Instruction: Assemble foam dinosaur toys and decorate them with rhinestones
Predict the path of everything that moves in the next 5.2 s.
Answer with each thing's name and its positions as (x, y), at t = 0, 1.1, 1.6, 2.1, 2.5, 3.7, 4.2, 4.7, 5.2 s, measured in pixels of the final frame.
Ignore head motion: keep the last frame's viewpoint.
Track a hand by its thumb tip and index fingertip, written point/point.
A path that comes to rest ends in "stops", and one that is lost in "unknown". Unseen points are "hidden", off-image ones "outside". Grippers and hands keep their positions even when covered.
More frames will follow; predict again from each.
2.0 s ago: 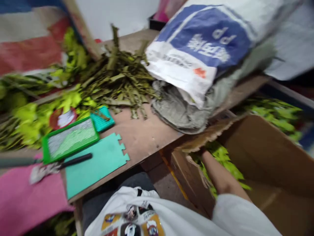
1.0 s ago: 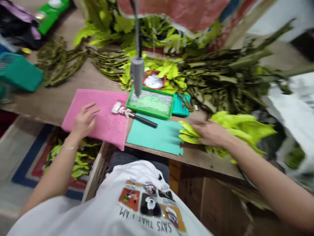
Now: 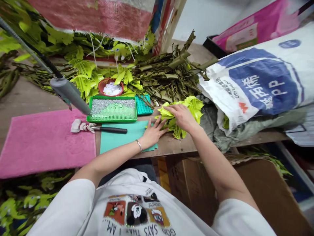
lime green dinosaur body shell: hidden (149, 138) (142, 138) (142, 138) (142, 138) (144, 134) (145, 134) stops
olive green dinosaur spine strip: hidden hidden hidden hidden hidden (45, 154) (71, 154) (96, 156) (109, 153)
bunch of olive green spine strips: (7, 79) (7, 79) outside outside outside outside stops
left hand: (160, 132)/(168, 128) (37, 132)/(44, 125) (12, 70)/(3, 72) (12, 82)/(12, 79) (7, 103)/(8, 99) outside (89, 154)/(92, 145) (115, 153)/(118, 142) (127, 153)/(129, 140)
right hand: (176, 114)/(163, 106) (117, 154)/(103, 148) (102, 159)/(95, 151) (102, 158)/(94, 148) (98, 159)/(93, 151) (137, 145)/(137, 141) (135, 146)/(133, 147) (141, 147)/(136, 147) (136, 151)/(131, 150)

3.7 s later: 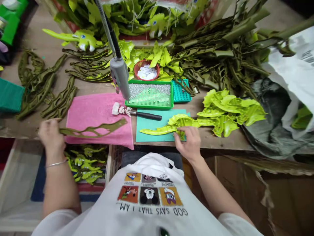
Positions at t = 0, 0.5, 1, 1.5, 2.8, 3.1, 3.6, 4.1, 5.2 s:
lime green dinosaur body shell: (179, 123) (178, 123) (180, 124) (181, 124) (178, 124) (175, 122) (174, 123) (167, 134) (117, 78)
olive green dinosaur spine strip: (93, 130) (112, 133) (138, 138) (147, 137) (143, 130) (143, 129) (141, 129) (133, 129) (98, 81)
left hand: (57, 119)/(65, 112) (126, 135)/(128, 127) (152, 137)/(155, 127) (161, 139)/(164, 127) (157, 138)/(162, 124) (160, 133)/(162, 124) (162, 132)/(168, 124) (145, 137)/(158, 128) (95, 81)/(95, 72)
right hand: (175, 133)/(175, 129) (170, 133)/(168, 134) (178, 136)/(173, 135) (171, 138)/(167, 137) (177, 136)/(173, 129) (173, 134)/(171, 126) (172, 132)/(169, 126) (209, 126)/(206, 117) unknown

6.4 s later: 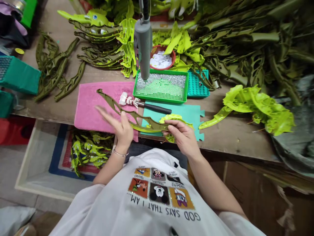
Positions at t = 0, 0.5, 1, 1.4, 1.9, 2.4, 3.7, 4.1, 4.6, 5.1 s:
lime green dinosaur body shell: (173, 125) (171, 125) (171, 125) (172, 125) (172, 124) (77, 57) (126, 65) stops
lime green dinosaur body shell: hidden hidden hidden hidden hidden hidden (197, 102) (181, 127) (186, 125) (180, 126)
olive green dinosaur spine strip: (132, 117) (136, 124) (134, 123) (135, 123) (135, 122) (72, 82) (99, 63) stops
olive green dinosaur spine strip: (72, 83) (72, 83) (72, 83) (72, 83) (72, 83) hidden (74, 80) (30, 72) (142, 120) (141, 120)
left hand: (127, 113)/(113, 101) (157, 131)/(163, 122) (158, 132)/(164, 125) (158, 131)/(164, 123) (160, 133)/(166, 123) (85, 92)/(70, 73) (82, 81)/(73, 73) (20, 64)/outside (137, 115)/(107, 109) (158, 129)/(166, 122)
right hand: (167, 126)/(163, 122) (178, 129)/(176, 123) (175, 130)/(172, 122) (171, 131)/(168, 124) (169, 132)/(167, 125) (186, 129)/(190, 120) (204, 112)/(196, 94) (153, 132)/(144, 119) (170, 126)/(170, 128) (190, 132)/(189, 127)

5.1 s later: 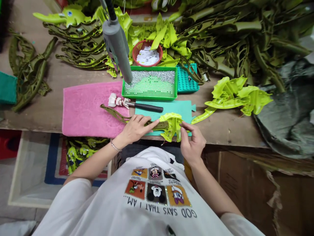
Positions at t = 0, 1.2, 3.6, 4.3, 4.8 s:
lime green dinosaur body shell: (171, 125) (169, 121) (112, 67) stops
lime green dinosaur body shell: hidden hidden (195, 94) (167, 128) (165, 127)
olive green dinosaur spine strip: (132, 121) (138, 126) (82, 65) stops
olive green dinosaur spine strip: hidden hidden (31, 91) (98, 121) (128, 124)
left hand: (151, 129)/(158, 121) (155, 132)/(161, 123) (38, 80)/(32, 85) (98, 121)/(84, 106) (147, 130)/(153, 119)
right hand: (182, 129)/(181, 124) (170, 129)/(166, 122) (196, 113)/(187, 95) (139, 135)/(135, 122) (172, 122)/(173, 115)

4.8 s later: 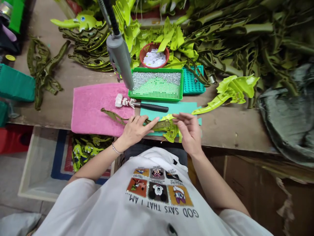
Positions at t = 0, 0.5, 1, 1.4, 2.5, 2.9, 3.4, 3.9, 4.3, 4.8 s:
lime green dinosaur body shell: (170, 127) (174, 123) (175, 122) (174, 121) (175, 121) (151, 132) (117, 73) (117, 78) stops
lime green dinosaur body shell: (235, 88) (235, 88) (235, 88) (235, 88) (235, 88) (235, 88) (235, 88) (232, 88) (187, 126) (177, 124)
olive green dinosaur spine strip: (133, 123) (140, 122) (141, 120) (141, 119) (141, 121) (110, 127) (89, 70) (91, 73) stops
olive green dinosaur spine strip: hidden hidden hidden hidden hidden hidden hidden (31, 92) (36, 89) (33, 78)
left hand: (151, 129)/(158, 119) (156, 131)/(162, 122) (156, 130)/(161, 121) (157, 129)/(164, 120) (164, 131)/(168, 117) (132, 134)/(137, 126) (109, 79)/(110, 69) (86, 79)/(86, 67) (45, 96)/(32, 96) (71, 112)/(51, 105)
right hand: (177, 123)/(178, 115) (172, 130)/(171, 123) (170, 130)/(168, 123) (170, 130)/(168, 122) (169, 132)/(167, 122) (191, 135)/(198, 123) (205, 116)/(200, 106) (211, 107)/(207, 95) (160, 132)/(146, 122) (181, 119)/(178, 111)

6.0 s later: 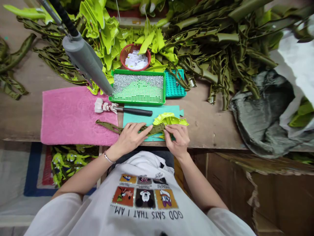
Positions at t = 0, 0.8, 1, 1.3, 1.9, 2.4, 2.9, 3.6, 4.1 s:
lime green dinosaur body shell: (168, 121) (168, 122) (169, 122) (168, 122) (160, 129) stops
olive green dinosaur spine strip: (130, 129) (131, 130) (131, 131) (132, 131) (119, 126) (121, 126) (120, 128) stops
curved olive green plastic piece: (180, 79) (180, 79) (180, 79) (180, 79) (180, 79) (179, 76) (178, 77) (185, 74) (180, 76)
left hand: (147, 135)/(152, 126) (152, 136)/(157, 123) (153, 138)/(156, 121) (151, 137)/(155, 124) (137, 133)/(146, 124) (137, 134)/(148, 123) (142, 134)/(147, 125) stops
right hand: (166, 130)/(164, 129) (166, 131)/(162, 125) (166, 132)/(163, 123) (163, 132)/(161, 125) (180, 119)/(178, 110) (181, 88)/(178, 80) (173, 98)/(175, 93) (181, 89)/(174, 87) (166, 114)/(167, 110)

